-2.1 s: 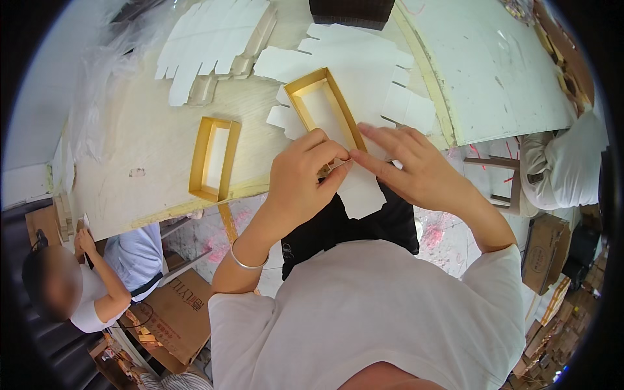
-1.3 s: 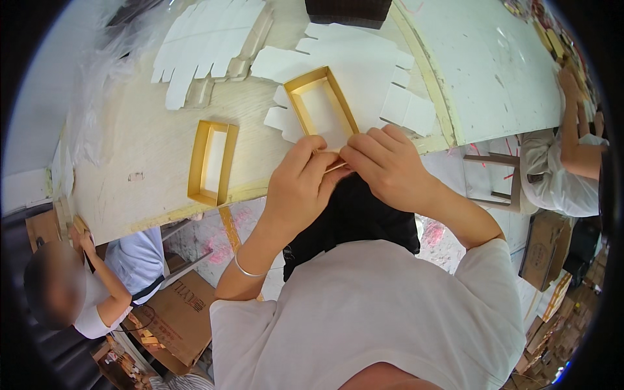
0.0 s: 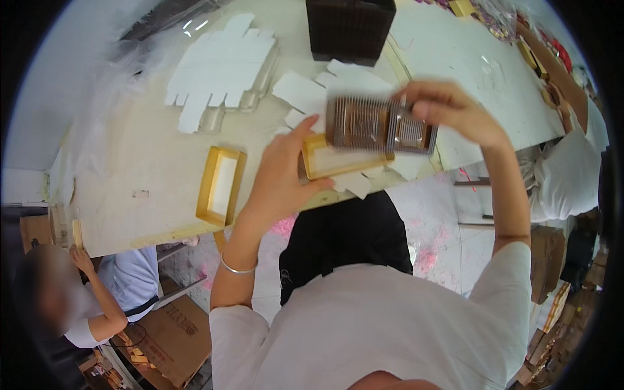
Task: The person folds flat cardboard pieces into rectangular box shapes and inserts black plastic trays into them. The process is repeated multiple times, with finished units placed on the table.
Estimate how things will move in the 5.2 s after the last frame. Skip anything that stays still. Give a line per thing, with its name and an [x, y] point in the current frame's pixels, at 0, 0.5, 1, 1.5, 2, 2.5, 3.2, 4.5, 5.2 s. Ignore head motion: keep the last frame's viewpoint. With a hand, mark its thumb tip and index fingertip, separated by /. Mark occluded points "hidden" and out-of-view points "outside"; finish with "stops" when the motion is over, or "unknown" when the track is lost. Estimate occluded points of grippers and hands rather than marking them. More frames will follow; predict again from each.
black plastic tray: [380, 125] [347, 149] [339, 155] hidden hidden hidden hidden hidden hidden
white and gold cardboard box blank: [336, 88] [336, 88] [336, 88] [336, 88] [345, 129] [347, 150] [357, 140] [348, 183] [336, 174]
left hand: [330, 183]/[314, 118] [323, 180]/[324, 129] [322, 181]/[319, 128] [258, 214]/[209, 164] outside [351, 204]/[343, 173] [333, 153]/[329, 141] [325, 157]/[328, 109] [343, 142]/[365, 122]
right hand: [409, 111]/[396, 106] [390, 142]/[371, 130] [382, 191]/[368, 148] [491, 34]/[495, 12] [339, 187]/[336, 158] [385, 182]/[379, 152] [357, 158]/[358, 144] [382, 231]/[376, 196] [358, 204]/[359, 177]

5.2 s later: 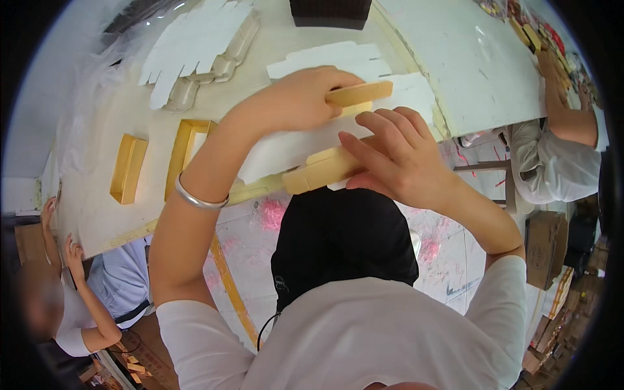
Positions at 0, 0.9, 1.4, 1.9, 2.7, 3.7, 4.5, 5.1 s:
white and gold cardboard box blank: [327, 139] [339, 131] [332, 142] [337, 129] [336, 121] [334, 112] [346, 130] [332, 112]
left hand: [334, 107]/[358, 86] [308, 160]/[307, 151] [300, 134]/[313, 104] [316, 152]/[331, 133] [350, 161]/[341, 156] [348, 156]/[342, 142] [320, 158]/[323, 134] [338, 169]/[331, 159]
right hand: [356, 178]/[355, 142] [384, 155]/[381, 140] [380, 153]/[366, 144] [365, 177]/[368, 146] [384, 199]/[350, 152] [360, 161]/[352, 150] [383, 136]/[368, 122] [360, 158]/[366, 152]

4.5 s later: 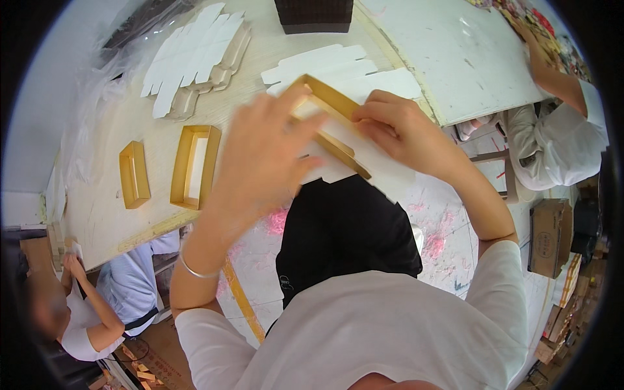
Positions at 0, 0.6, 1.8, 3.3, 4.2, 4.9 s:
white and gold cardboard box blank: [333, 127] [319, 110] [316, 107] [327, 107] [342, 128] [338, 174]
black plastic tray: hidden hidden hidden outside [342, 122] [338, 168]
left hand: [311, 154]/[311, 131] [329, 163]/[321, 154] [330, 150]/[321, 136] [312, 148]/[286, 90] [312, 167]/[308, 101] [276, 178]/[235, 106]
right hand: [369, 129]/[354, 117] [349, 151]/[353, 145] [350, 151]/[344, 139] outside [373, 85]/[355, 71] [392, 172]/[370, 131]

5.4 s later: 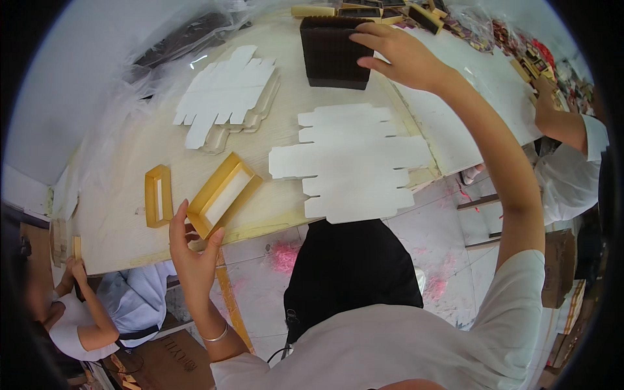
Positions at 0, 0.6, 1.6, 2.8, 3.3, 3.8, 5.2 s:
gold cardboard box: [223, 194] [370, 162] [356, 159] hidden hidden hidden [352, 151]
black plastic tray: [336, 23] hidden [401, 231] [401, 231] [401, 231] [401, 231] [382, 233]
left hand: [221, 233]/[187, 203] [337, 195]/[321, 144] [326, 181]/[314, 140] [467, 166]/[485, 147] [460, 172]/[481, 145] [460, 169]/[480, 141] [362, 248]/[358, 182]
right hand: [365, 53]/[354, 32] [368, 8]/[377, 8] [378, 277]/[384, 251] [408, 243]/[415, 242] [389, 244]/[391, 240] [392, 245]/[396, 238] [418, 268]/[401, 200]

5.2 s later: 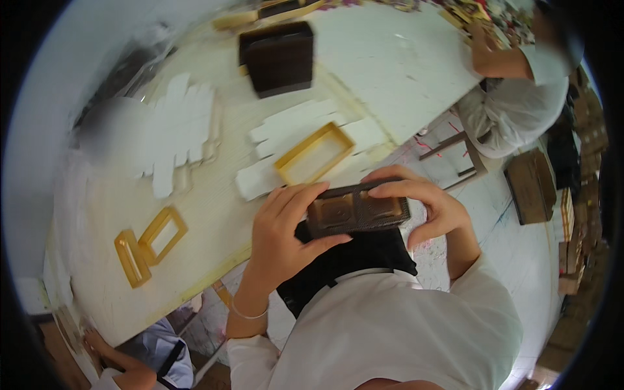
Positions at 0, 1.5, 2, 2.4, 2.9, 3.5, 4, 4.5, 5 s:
gold cardboard box: [314, 156] [315, 176] hidden hidden hidden hidden hidden hidden hidden
black plastic tray: [358, 208] [304, 186] hidden hidden hidden hidden hidden hidden hidden
gold cardboard box: [163, 234] [163, 234] [163, 234] [171, 229] [318, 161] [341, 164] [334, 167] [331, 168] [352, 87]
black plastic tray: hidden hidden hidden [275, 37] [364, 85] [339, 160] [333, 164] [330, 166] [354, 84]
left hand: [349, 237]/[328, 183] [314, 202]/[298, 156] [207, 217]/[161, 193] [185, 252]/[156, 219] [314, 191]/[284, 133] [328, 193]/[313, 136] [325, 195]/[311, 144] [321, 195]/[309, 146] [222, 203]/[175, 181]
right hand: [403, 239]/[371, 186] [351, 183]/[324, 168] [389, 3]/outside [309, 41]/[305, 39] [392, 63]/[373, 63] [347, 134]/[344, 123] [379, 152]/[353, 150] [374, 161]/[351, 148] [396, 98]/[379, 73]

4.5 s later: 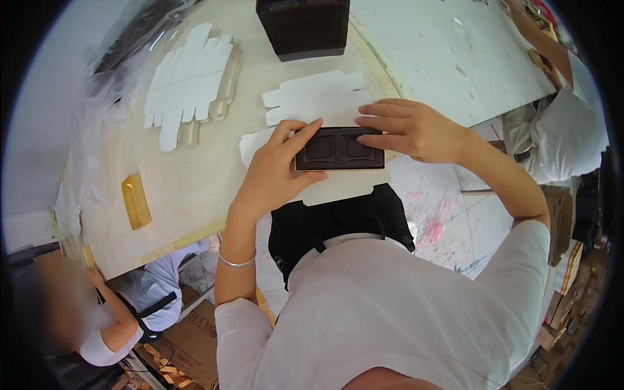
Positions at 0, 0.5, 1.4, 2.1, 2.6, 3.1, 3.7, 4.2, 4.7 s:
gold cardboard box: [339, 152] [381, 68] hidden hidden hidden hidden hidden hidden hidden
black plastic tray: [339, 148] [386, 63] hidden hidden hidden hidden hidden hidden hidden
gold cardboard box: [136, 202] [136, 202] [332, 139] [345, 148] [345, 149] [341, 152] hidden hidden hidden
black plastic tray: hidden hidden outside [345, 139] [346, 144] [341, 147] hidden hidden hidden
white and gold cardboard box blank: [320, 107] [320, 107] [320, 107] [320, 107] [320, 107] [320, 107] [320, 107] [320, 107] [295, 134]
left hand: [323, 178]/[321, 123] [221, 167]/[175, 143] [309, 173]/[296, 120] [329, 172]/[318, 118] [329, 176]/[325, 122] [325, 178]/[322, 124] outside [321, 247]/[324, 197] [305, 195]/[289, 167]
right hand: [390, 154]/[368, 134] [432, 92]/[416, 59] outside [355, 112]/[349, 86] [383, 162]/[359, 130] [386, 179]/[361, 136] outside [366, 196]/[353, 157] [354, 166]/[330, 142]

